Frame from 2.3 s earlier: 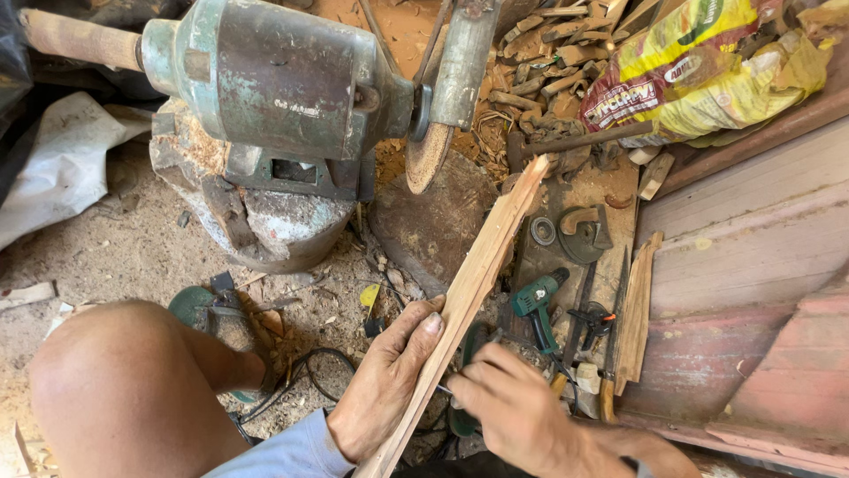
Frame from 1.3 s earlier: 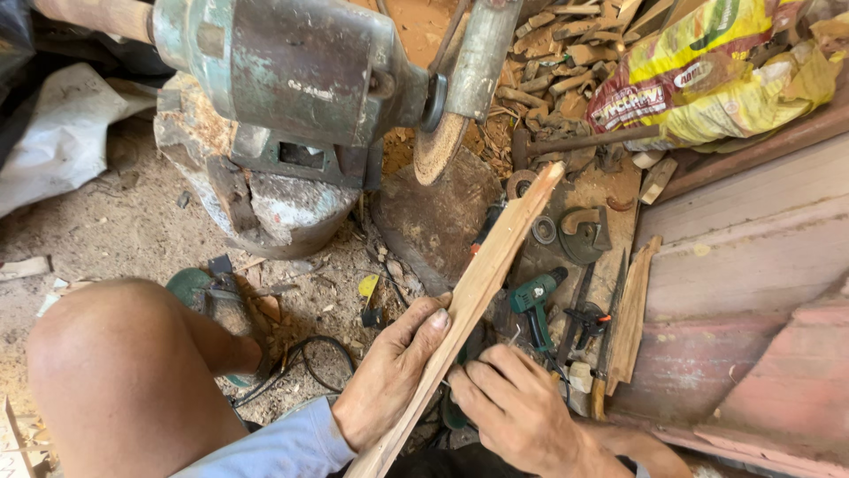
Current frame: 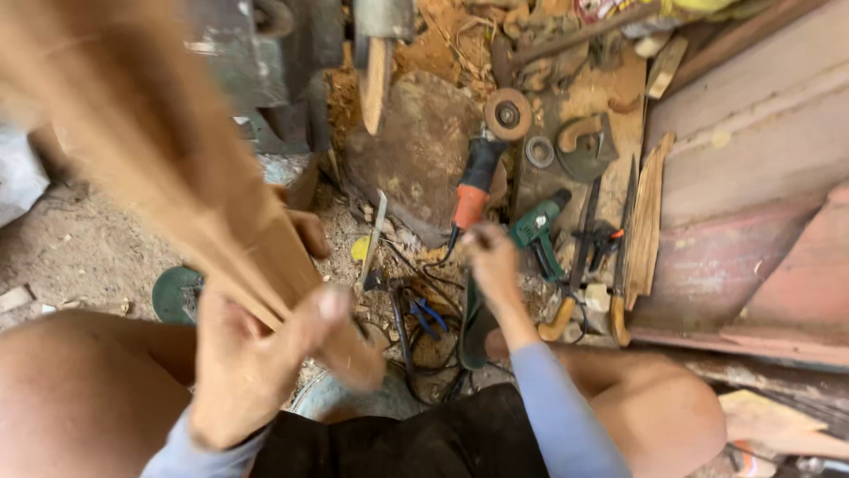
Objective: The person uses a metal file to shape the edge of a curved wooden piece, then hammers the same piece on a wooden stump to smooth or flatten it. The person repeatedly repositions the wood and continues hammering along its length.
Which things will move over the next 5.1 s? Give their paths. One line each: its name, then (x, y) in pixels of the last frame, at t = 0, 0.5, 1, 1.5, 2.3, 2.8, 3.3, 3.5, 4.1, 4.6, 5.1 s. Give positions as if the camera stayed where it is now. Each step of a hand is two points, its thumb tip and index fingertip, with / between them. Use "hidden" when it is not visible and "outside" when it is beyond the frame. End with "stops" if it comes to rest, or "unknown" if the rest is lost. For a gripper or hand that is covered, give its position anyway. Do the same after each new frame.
curved wooden sheath piece: (212, 212) (266, 260) (309, 243) (330, 265) (260, 329) (180, 332) (262, 333) (323, 317) (418, 188) (419, 162) (401, 185)
thin metal wire: hidden (346, 229) (393, 194) (432, 197) (371, 280) (378, 302) (379, 300) (397, 290) (582, 210) (571, 209) (571, 209)
blue-handled pliers: (424, 313) (426, 305) (511, 268) (581, 286) (411, 332) (397, 316) (419, 329) stops
long-handled sledgehammer: (550, 48) (550, 48) (550, 48) (550, 48) (550, 48) (550, 48) (550, 48) (550, 48) (550, 48) (550, 48) (553, 72)
left hand: (343, 298)/(317, 244) (299, 249)/(287, 219) (356, 228)/(363, 216) (395, 243)/(391, 225) (330, 297)/(325, 296) (273, 304)/(255, 286) (321, 307)/(306, 288) (350, 285)/(332, 264) (424, 162)/(404, 157) (419, 169)/(407, 166) (394, 184)/(378, 170)
right hand: (466, 238)/(466, 234) (415, 337)/(427, 312) (471, 326)/(482, 312) (487, 327)/(502, 296) (381, 356)/(395, 361) (388, 350)/(403, 343) (390, 298)/(394, 286) (407, 314)/(401, 308) (588, 227)/(605, 219) (586, 92)/(593, 80) (576, 107)/(581, 102)

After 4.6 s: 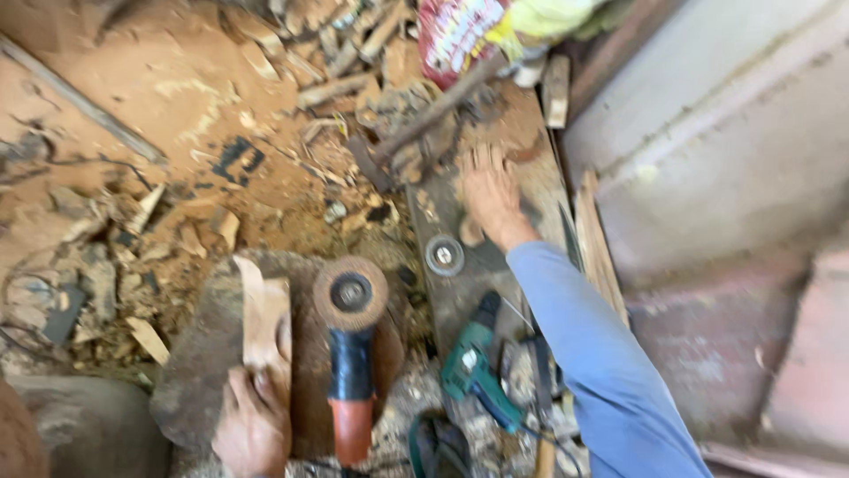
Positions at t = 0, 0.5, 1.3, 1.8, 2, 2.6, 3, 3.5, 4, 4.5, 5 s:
curved wooden sheath piece: (268, 358) (266, 383) (246, 414) (246, 414) (246, 414) (246, 414) (255, 436) (310, 343) (384, 335) (296, 373) (201, 376)
long-handled sledgehammer: (418, 122) (413, 180) (412, 288) (345, 376) (335, 369) (314, 423) (314, 423) (314, 423) (271, 397) outside outside
small metal hammer: hidden hidden hidden hidden hidden hidden outside outside outside outside (383, 469)
orange and black angle grinder: (350, 361) (350, 361) (390, 464) (346, 436) outside outside outside stops
left hand: (263, 376)/(251, 374) (250, 393)/(222, 385) (373, 467)/(336, 420) outside/(333, 437) outside/(339, 450) outside outside (279, 453)/(242, 418) (354, 398)/(354, 346) outside/(213, 467) (197, 449)/(146, 413)
right hand: (465, 174)/(469, 157) (469, 185)/(474, 174) (403, 323)/(405, 302) (396, 402)/(398, 384) (396, 379)/(403, 359) (370, 375)/(378, 355) outside outside outside outside (375, 433)/(385, 423)

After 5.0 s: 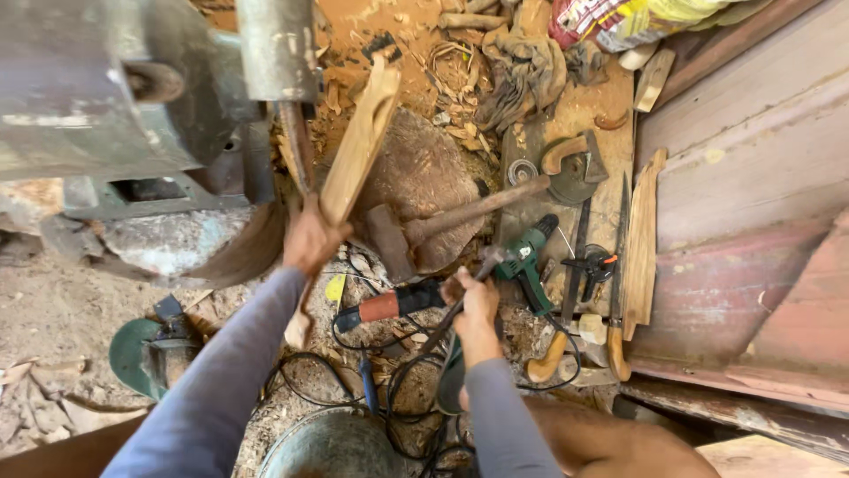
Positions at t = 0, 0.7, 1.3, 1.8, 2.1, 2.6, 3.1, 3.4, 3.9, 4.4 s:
curved wooden sheath piece: (338, 197) (350, 248) (350, 297) (338, 323) (335, 332) (384, 284) (408, 258) stops
small metal hammer: (467, 292) (503, 276) (478, 305) (493, 317) (462, 302) (465, 308) (452, 300) (441, 299) (444, 295) (438, 292)
left hand: (349, 229)/(316, 196) (361, 278)/(327, 251) (350, 315)/(317, 297) (326, 343)/(304, 323) (322, 358)/(299, 335) (375, 296)/(370, 293) (400, 271)/(390, 264) (402, 264)/(392, 260) stops
right hand: (464, 270)/(469, 269) (485, 271)/(490, 267) (462, 295)/(467, 298) (479, 320)/(481, 328) (454, 297)/(455, 313) (455, 309)/(454, 321) (443, 302)/(446, 316) (432, 299)/(440, 312) (432, 295)/(443, 306) (428, 291)/(437, 299)

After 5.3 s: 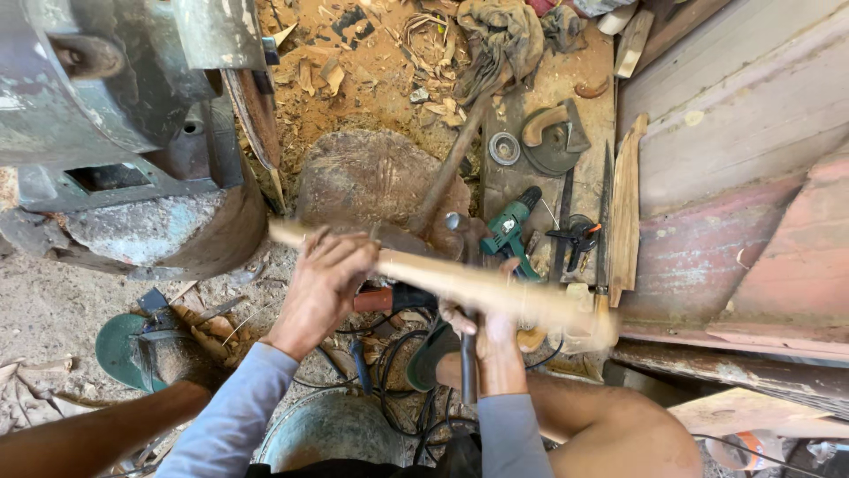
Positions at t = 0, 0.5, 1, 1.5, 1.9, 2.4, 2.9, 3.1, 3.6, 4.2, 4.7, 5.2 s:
curved wooden sheath piece: (444, 279) (378, 269) (365, 243) (364, 241) (365, 241) (365, 241) (365, 242) (366, 246) (365, 243) (362, 239) (388, 268) (376, 226)
small metal hammer: (468, 285) (426, 280) (421, 252) (413, 245) (409, 247) (408, 245) (407, 248) (406, 251) (404, 249) (429, 264) (445, 255) (419, 251)
left hand: (373, 271)/(377, 257) (377, 233)/(357, 228) (362, 217)/(352, 219) (363, 220)/(354, 220) (363, 221)/(355, 222) (362, 220)/(352, 220) (362, 219)/(353, 220) (361, 218)/(353, 220) (362, 221)/(353, 221) (369, 227)/(354, 212) (373, 268)/(378, 246) (368, 215)/(358, 213)
right hand: (490, 261)/(454, 275) (394, 295)/(405, 276) (414, 252)/(418, 266) (401, 248)/(409, 256) (398, 252)/(404, 259) (396, 248)/(405, 255) (395, 248)/(405, 255) (396, 255)/(406, 264) (393, 251)/(404, 260) (435, 245)/(422, 261) (419, 284)/(428, 264) (398, 260)/(408, 268)

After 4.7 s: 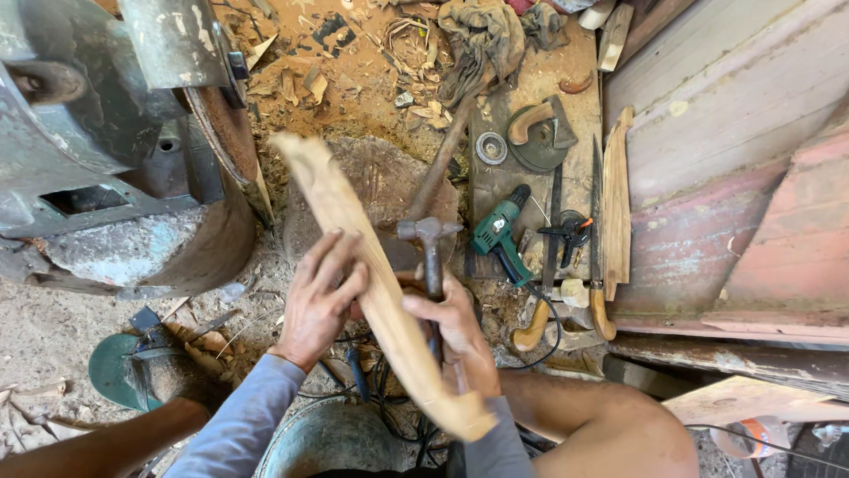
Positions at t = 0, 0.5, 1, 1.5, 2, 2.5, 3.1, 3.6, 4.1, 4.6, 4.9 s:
curved wooden sheath piece: (375, 285) (365, 244) (361, 234) (361, 238) (355, 243) (367, 200) (372, 194) stops
small metal hammer: (432, 270) (408, 267) (403, 262) (396, 265) (393, 264) (406, 259) (409, 258) (393, 260) (404, 265) (405, 265) (423, 263)
left hand: (361, 286)/(364, 264) (356, 233)/(347, 232) (352, 231)/(343, 233) (353, 231)/(344, 232) (359, 281)/(356, 274) (360, 227)/(345, 221) (361, 228)/(347, 223) (361, 226)/(347, 221) (360, 230)/(347, 225) (359, 231)/(345, 226) (362, 233)/(352, 221)
right hand: (408, 300)/(416, 279) (388, 276)/(398, 284) (391, 266)/(402, 275) (387, 266)/(396, 273) (385, 268)/(392, 276) (397, 263)/(405, 274) (397, 263)/(404, 272) (386, 264)/(393, 270) (393, 268)/(400, 274) (391, 269)/(399, 278) (410, 262)/(405, 276)

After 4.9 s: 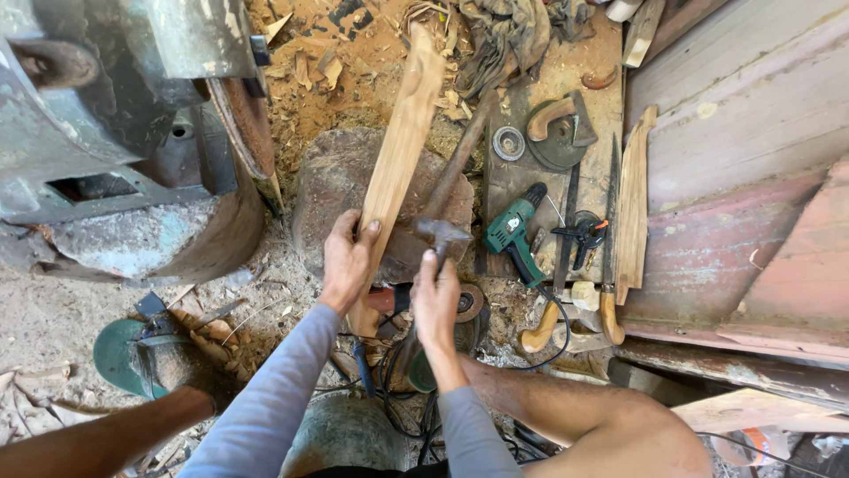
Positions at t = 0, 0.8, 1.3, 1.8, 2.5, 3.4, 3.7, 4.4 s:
curved wooden sheath piece: (391, 183) (375, 319) (367, 295) (369, 298) (384, 298) (372, 304) stops
small metal hammer: (439, 255) (419, 285) (433, 250) (420, 253) (441, 249) (428, 256) stops
left hand: (378, 221)/(367, 208) (367, 223)/(357, 206) (378, 219)/(367, 209) (377, 222)/(370, 213) (394, 213)/(384, 209) (380, 225)/(373, 219) stops
right hand: (427, 253)/(420, 267) (401, 296)/(406, 295) (422, 257)/(426, 269) (409, 252)/(418, 260) (429, 247)/(438, 260) (416, 259)/(424, 271) stops

